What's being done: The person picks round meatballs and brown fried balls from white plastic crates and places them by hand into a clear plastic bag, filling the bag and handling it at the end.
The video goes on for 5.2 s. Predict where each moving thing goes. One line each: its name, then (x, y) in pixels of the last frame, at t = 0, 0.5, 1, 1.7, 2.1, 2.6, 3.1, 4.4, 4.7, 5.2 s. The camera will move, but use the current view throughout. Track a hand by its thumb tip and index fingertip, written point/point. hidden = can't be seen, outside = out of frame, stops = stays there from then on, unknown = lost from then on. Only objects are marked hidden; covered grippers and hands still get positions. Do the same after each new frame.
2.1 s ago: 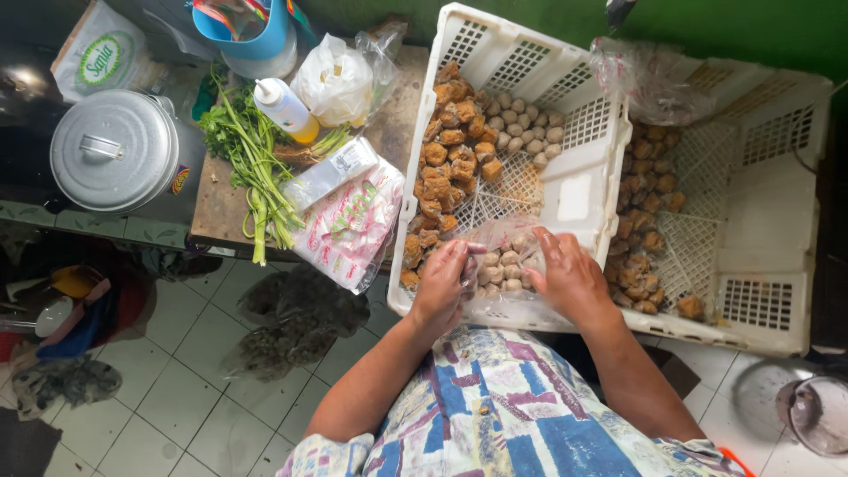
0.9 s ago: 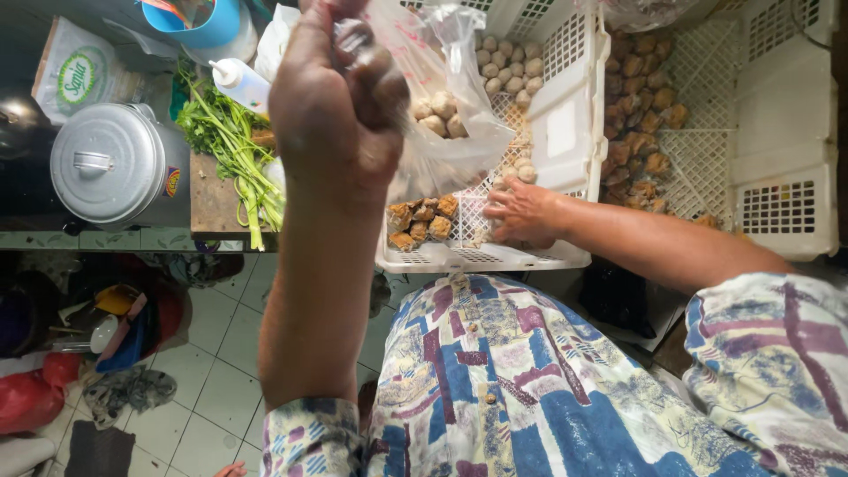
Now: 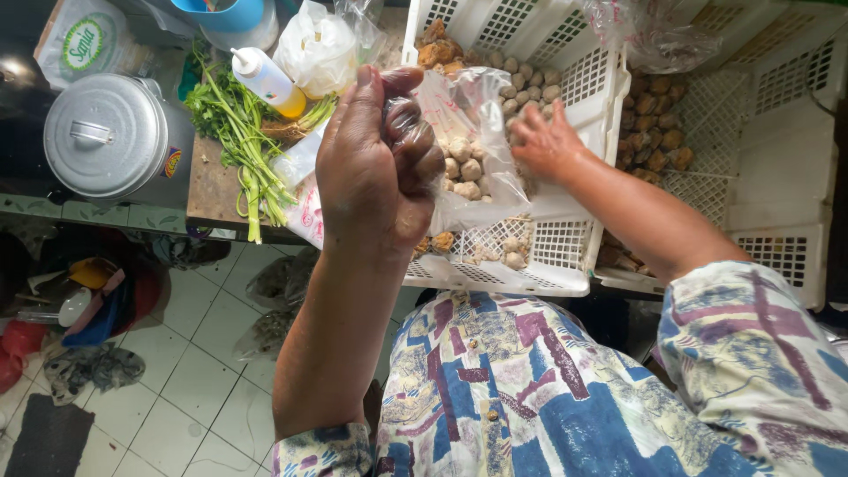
clear plastic bag of meatballs: (466, 156) (470, 157) (513, 183) (502, 232) (506, 230) (501, 226) (508, 226) (502, 228) stops
crumpled plastic bag with pink print: (649, 36) (649, 36) (649, 36) (649, 36) (628, 4) outside outside stops
left hand: (361, 75)/(407, 80) (365, 75)/(410, 83) (446, 120)/(475, 129) (464, 232)/(468, 222) (459, 230)/(455, 210) (451, 223)/(459, 219) (459, 213)/(470, 208) (456, 209)/(472, 208) (489, 233)/(496, 233) (458, 210)/(473, 206)
right hand: (529, 164)/(513, 152) (519, 233)/(517, 230) (536, 179)/(534, 146) (572, 258)/(572, 245) (636, 31)/(659, 3) (622, 6)/(641, 2) (531, 146)/(519, 140) (523, 203)/(513, 184) (535, 172)/(533, 169) (533, 214)/(529, 201)

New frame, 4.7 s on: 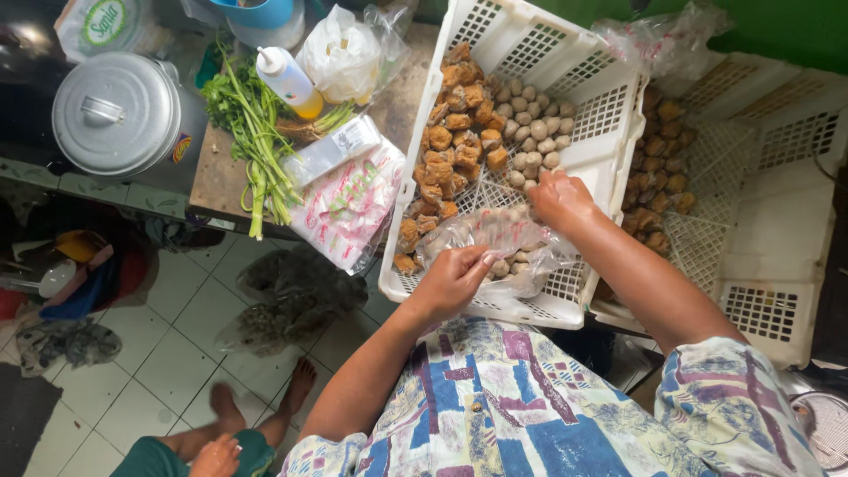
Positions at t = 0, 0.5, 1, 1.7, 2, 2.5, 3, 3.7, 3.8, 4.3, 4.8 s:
left hand: (493, 257)/(499, 258) (464, 230)/(479, 227) (494, 237)/(502, 234) (486, 252)/(496, 253) (482, 246)/(492, 246) (469, 237)/(487, 231) (465, 235)/(483, 230) (474, 232)/(490, 229) (475, 227)/(491, 223) (484, 223)/(503, 222) (500, 261)/(498, 265)
right hand: (541, 199)/(540, 196) (538, 243)/(535, 229) (521, 179)/(515, 174) (555, 132)/(551, 117) (531, 162)/(527, 156) (524, 155)/(520, 138) (536, 172)/(537, 156) (529, 142)/(520, 130) (534, 130)/(543, 111) (574, 224)/(584, 204) (561, 190)/(568, 184)

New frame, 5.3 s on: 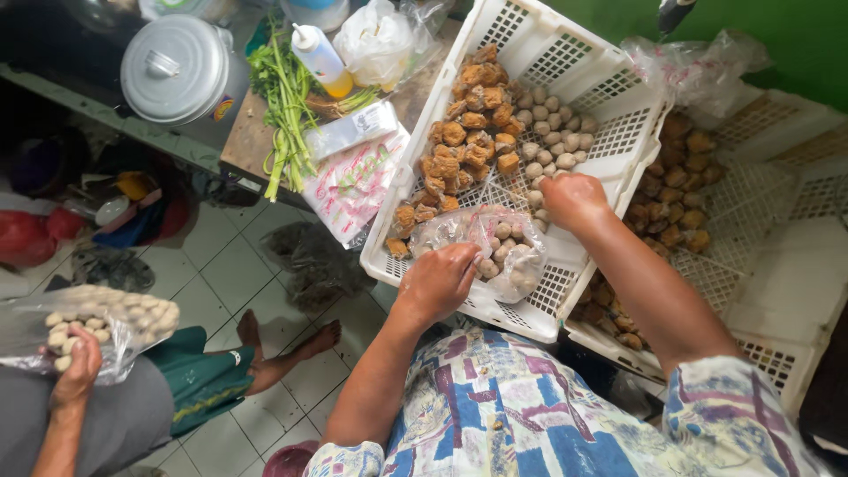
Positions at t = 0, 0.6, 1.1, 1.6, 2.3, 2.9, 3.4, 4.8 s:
left hand: (477, 260)/(477, 253) (475, 248)/(473, 245) (483, 265)/(473, 264) (476, 257)/(465, 254) (476, 258)/(463, 258) (481, 267)/(468, 266) stops
right hand: (555, 197)/(552, 193) (480, 277)/(479, 252) (503, 323)/(506, 305) (517, 322)/(500, 296) (512, 327)/(498, 298) (519, 329)/(502, 296) (522, 326)/(505, 297) (689, 340)/(693, 322)

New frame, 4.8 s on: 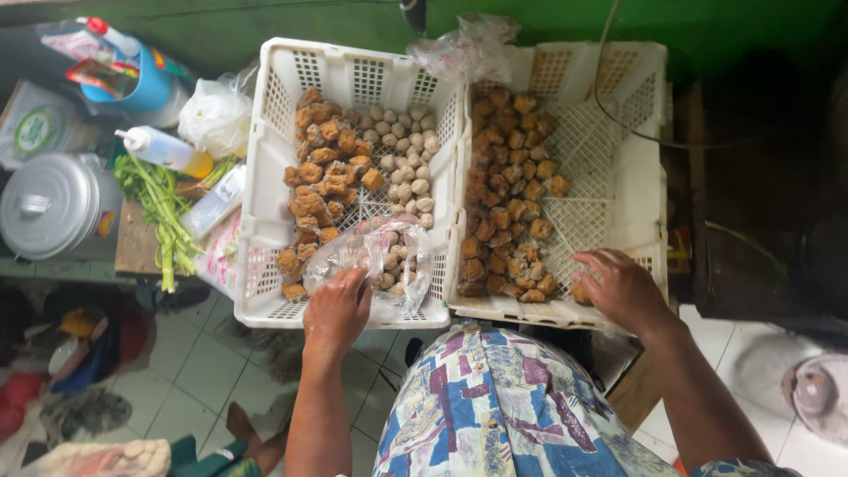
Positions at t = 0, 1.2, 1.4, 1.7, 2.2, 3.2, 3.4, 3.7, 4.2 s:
clear plastic bag of meatballs: (380, 262) (360, 266) (364, 273) (458, 269) (582, 273) (575, 236) (572, 234) (550, 270) (574, 240)
left hand: (369, 284)/(366, 273) (294, 231)/(299, 232) (259, 241)/(266, 241) (333, 269)/(333, 257) (533, 275)/(539, 280) (515, 273)/(511, 275) (515, 274)/(513, 271) (497, 255)/(512, 243) (516, 275)/(527, 273)
right hand: (576, 278)/(577, 260) (394, 252)/(393, 215) (437, 221)/(421, 216) (562, 193)/(551, 185) (652, 252)/(640, 239) (417, 219)/(416, 211) (407, 201)/(406, 202) (525, 253)/(524, 249) (412, 209)/(418, 212)

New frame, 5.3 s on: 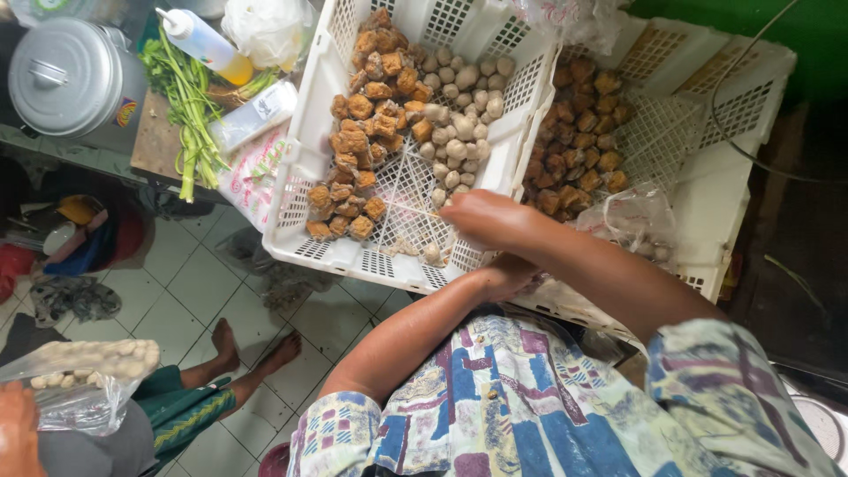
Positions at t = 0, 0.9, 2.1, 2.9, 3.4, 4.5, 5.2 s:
clear plastic bag of meatballs: (627, 236) (606, 258) (624, 242) (602, 271) (627, 231) (626, 230) (586, 256)
left hand: (552, 261)/(542, 272) (537, 237)/(555, 224) (551, 254)/(550, 260) (570, 281)/(578, 249) (550, 267)/(557, 241) (553, 254)/(553, 266) (553, 236)/(572, 238)
right hand: (458, 223)/(451, 222) (571, 265)/(571, 257) (465, 218)/(464, 211) (553, 195)/(561, 183) (481, 113)/(480, 108) (464, 156)/(466, 159) (586, 263)/(580, 243)

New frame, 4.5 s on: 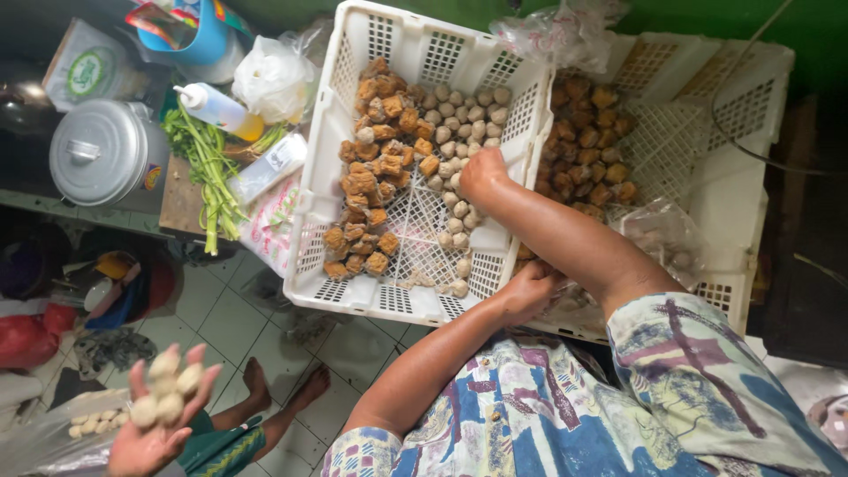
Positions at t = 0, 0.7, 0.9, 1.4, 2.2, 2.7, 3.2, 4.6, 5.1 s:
clear plastic bag of meatballs: (643, 241) (604, 271) (616, 273) (623, 261) (644, 246) (617, 279) (632, 268) (621, 276) (622, 291)
left hand: (570, 272)/(573, 283) (568, 255)/(588, 254) (575, 263)/(590, 268) (575, 263)/(589, 262) (589, 286)/(599, 278) (605, 252)/(617, 250) (596, 232)/(619, 233) (577, 246)/(600, 243) (598, 279)/(618, 283)
right hand: (471, 182)/(473, 184) (604, 280)/(596, 260) (503, 209)/(500, 196) (492, 193)/(494, 195) (479, 225)/(473, 223) (545, 222)/(545, 206) (643, 297)/(644, 258) (568, 229)/(567, 221) (536, 230)/(540, 218)

